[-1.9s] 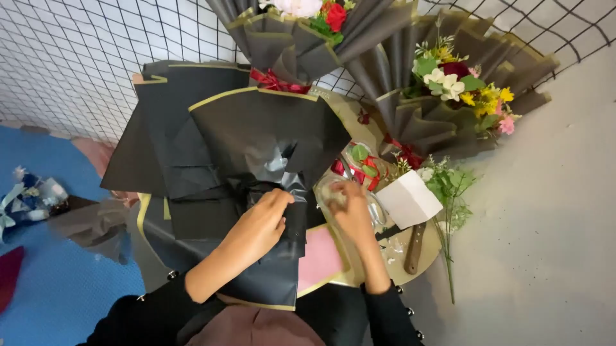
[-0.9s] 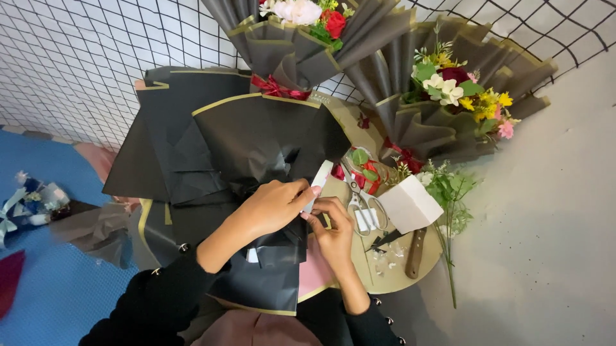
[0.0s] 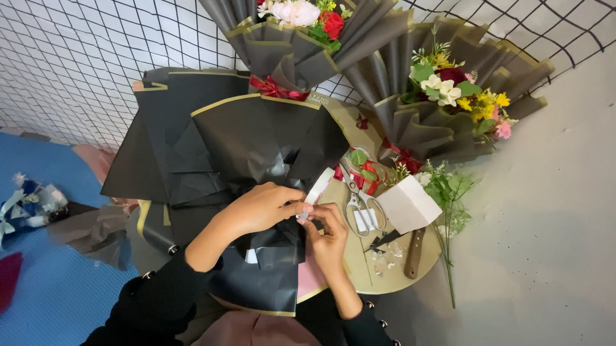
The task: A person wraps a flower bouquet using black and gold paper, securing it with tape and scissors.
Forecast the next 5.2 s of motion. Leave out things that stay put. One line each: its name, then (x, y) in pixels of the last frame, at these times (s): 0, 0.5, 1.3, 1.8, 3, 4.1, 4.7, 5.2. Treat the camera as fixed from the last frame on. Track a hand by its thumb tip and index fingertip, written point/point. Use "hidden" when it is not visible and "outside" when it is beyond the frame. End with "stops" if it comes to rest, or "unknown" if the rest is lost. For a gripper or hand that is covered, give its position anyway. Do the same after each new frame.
roll of clear tape: (317, 191) (320, 195) (312, 206) (315, 204) (313, 199) (304, 211) (299, 207) (305, 205)
left hand: (305, 205)/(298, 216) (298, 212)/(304, 212) (300, 210)/(302, 216) (290, 219)/(306, 215) (292, 213)/(303, 212) (279, 209)/(291, 212) (303, 201)/(307, 214) (292, 230)/(316, 221)
right hand: (296, 218)/(304, 213) (294, 221)/(335, 202) (296, 225)/(316, 194) (298, 224)/(320, 192) (293, 223)/(316, 187) (281, 242)/(321, 188) (279, 235)/(316, 184) (283, 235)/(322, 183)

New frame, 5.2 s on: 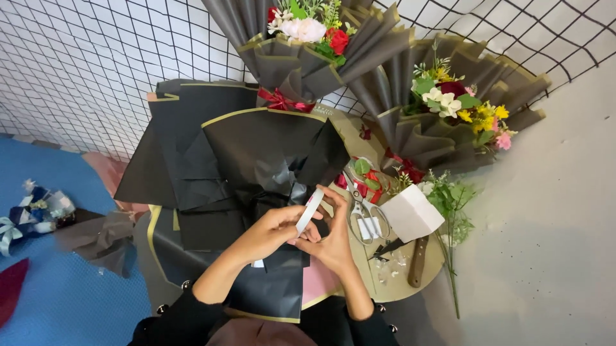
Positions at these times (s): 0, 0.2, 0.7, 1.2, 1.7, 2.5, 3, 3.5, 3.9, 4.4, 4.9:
roll of clear tape: (309, 211) (308, 212) (297, 221) (292, 226) (291, 224) (292, 221) (291, 219) (300, 213) (299, 215) (306, 206) (298, 216)
left hand: (297, 235)/(320, 227) (299, 228)/(316, 230) (309, 207)/(315, 223) (289, 229)/(303, 236) (304, 225)/(303, 241) (301, 227)/(299, 243) (288, 227)/(291, 245) (296, 218)/(300, 195) (299, 209)/(304, 216) (320, 180)/(319, 185) (326, 165)/(327, 172)
right hand: (288, 241)/(326, 191) (290, 240)/(327, 190) (278, 247)/(311, 198) (277, 260)/(301, 210) (277, 245)/(305, 201) (271, 246)/(305, 202) (273, 246)/(302, 201) (279, 242)/(314, 192) (278, 243)/(312, 191) (280, 234)/(319, 176) (297, 219)/(311, 185)

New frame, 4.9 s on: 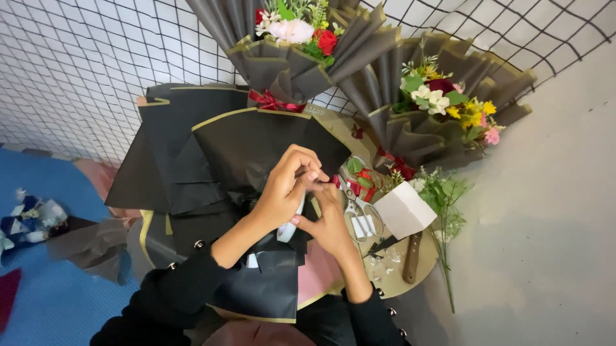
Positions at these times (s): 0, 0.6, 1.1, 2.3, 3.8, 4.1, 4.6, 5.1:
roll of clear tape: (290, 219) (291, 222) (288, 218) (281, 218) (294, 217) (296, 217) (321, 216) (354, 190)
silver scissors: (354, 205) (351, 205) (379, 234) (335, 203) (345, 212) (347, 212) (364, 217) (355, 167)
left hand: (315, 168)/(316, 174) (311, 168)/(312, 173) (305, 163)/(307, 168) (304, 164)/(307, 165) (271, 210)/(254, 176) (277, 204)/(258, 171) (273, 201)/(254, 167) (271, 195)/(272, 171)
right hand: (289, 221)/(303, 188) (353, 224)/(365, 207) (353, 236)/(363, 214) (329, 233)/(333, 206) (308, 217)/(320, 206) (314, 220)/(318, 215) (354, 207)/(350, 206) (356, 179)/(360, 179)

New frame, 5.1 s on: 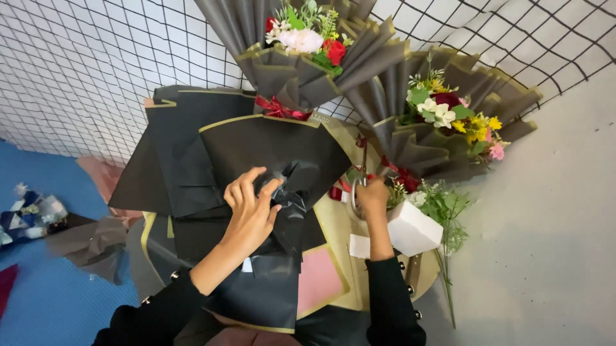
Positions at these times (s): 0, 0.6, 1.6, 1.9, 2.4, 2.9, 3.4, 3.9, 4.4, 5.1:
left hand: (279, 203)/(281, 179) (280, 206)/(292, 184) (272, 238)/(272, 211) (271, 245)/(271, 211) (269, 251)/(272, 212) (271, 251)/(274, 212) (269, 251)/(275, 213) (270, 251)/(275, 212) (268, 252)/(273, 217) (274, 239)/(277, 216)
right hand: (362, 188)/(367, 188) (291, 194)/(289, 178) (284, 225)/(288, 212) (278, 223)/(278, 212) (280, 224)/(280, 209) (282, 224)/(283, 198) (278, 234)/(280, 198) (280, 221)/(296, 195) (302, 205)/(312, 202) (309, 216)/(314, 216)

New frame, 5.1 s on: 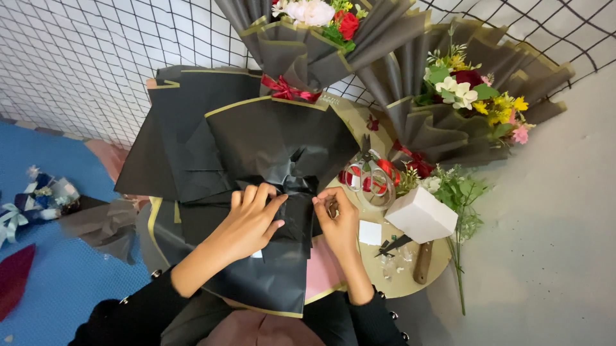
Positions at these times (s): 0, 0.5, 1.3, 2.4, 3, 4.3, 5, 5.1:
roll of clear tape: (375, 190) (375, 190) (375, 184) (372, 167) (346, 168) (331, 188) stops
silver scissors: (366, 167) (366, 167) (366, 167) (398, 179) (371, 182) (375, 204) (368, 189) (368, 188)
left hand: (280, 223)/(282, 200) (263, 206)/(265, 198) (328, 243)/(328, 240) (373, 192)/(374, 177) (334, 184)/(342, 182) (344, 159)/(348, 162) (337, 156)/(345, 162) (338, 157)/(345, 162)
right hand: (315, 200)/(320, 200) (319, 201)/(326, 203) (371, 183)/(375, 177) (378, 177)/(404, 157) (324, 196)/(365, 167) (353, 220)/(361, 183) (356, 216)/(361, 191) (359, 215)/(363, 192)

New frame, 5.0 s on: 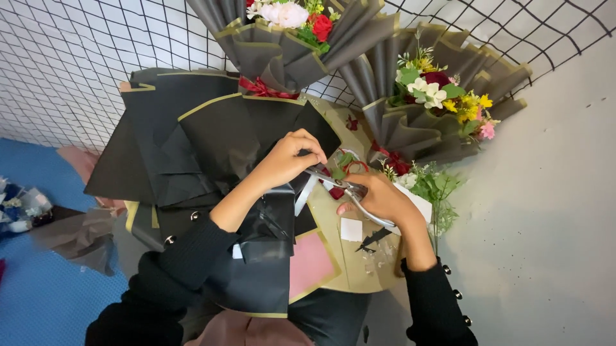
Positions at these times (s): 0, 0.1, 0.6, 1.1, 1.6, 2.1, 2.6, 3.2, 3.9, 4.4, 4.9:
silver scissors: (347, 189) (347, 189) (348, 186) (346, 182) (326, 166) (327, 168) (335, 170) (346, 173) (343, 147) (346, 152) (337, 164)
left hand: (315, 158)/(323, 164) (317, 159)/(323, 163) (318, 156)/(323, 157) (331, 170)/(335, 165) (406, 248)/(417, 238) (400, 239)/(424, 223) (290, 174)/(295, 177) (315, 163)/(319, 157) (307, 172)/(307, 151) (318, 159)/(317, 159) (315, 166)/(314, 163)
right hand: (337, 217)/(341, 192) (340, 216)/(343, 193) (341, 214)/(348, 194) (335, 203)/(343, 187) (311, 189)/(326, 174) (316, 189)/(327, 175) (330, 192)/(334, 179) (336, 193)/(341, 184) (320, 158)/(331, 146) (322, 166)/(331, 151) (311, 176)/(324, 161)

